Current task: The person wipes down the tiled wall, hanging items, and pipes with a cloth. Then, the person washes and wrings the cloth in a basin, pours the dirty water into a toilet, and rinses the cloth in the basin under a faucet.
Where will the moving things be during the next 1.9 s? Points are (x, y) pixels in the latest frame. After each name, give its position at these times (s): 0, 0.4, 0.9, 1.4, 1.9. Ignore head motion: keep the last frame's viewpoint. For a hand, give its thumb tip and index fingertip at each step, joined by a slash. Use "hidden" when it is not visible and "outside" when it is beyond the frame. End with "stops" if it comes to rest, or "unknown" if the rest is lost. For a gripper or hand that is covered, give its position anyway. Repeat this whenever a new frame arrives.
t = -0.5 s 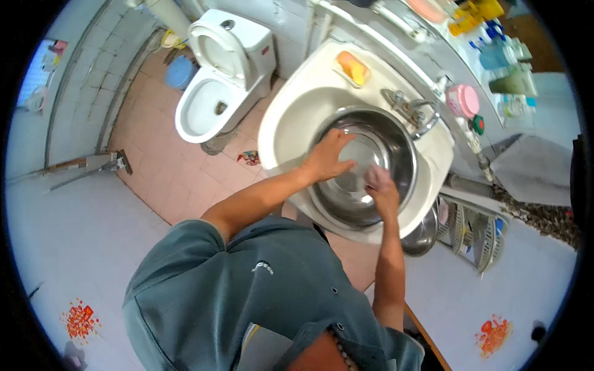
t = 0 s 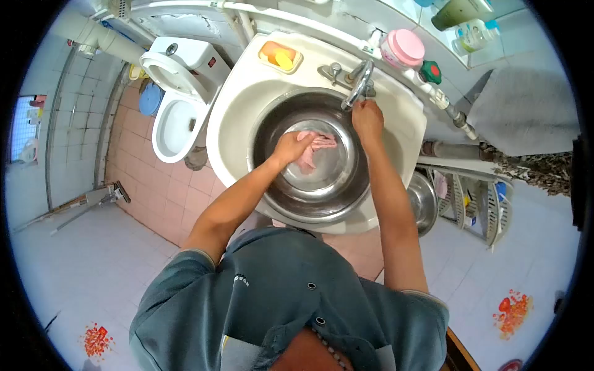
pink cloth: (314, 148) (322, 134) (326, 128) (326, 130) (340, 135)
left hand: (313, 134)/(307, 137) (319, 128)/(316, 136) (327, 134)/(320, 127) (319, 136)/(314, 135) (322, 131)/(324, 115)
right hand: (353, 93)/(363, 99) (366, 95)/(369, 98) (369, 100)/(372, 102) (333, 123)/(337, 120) (354, 124)/(352, 114)

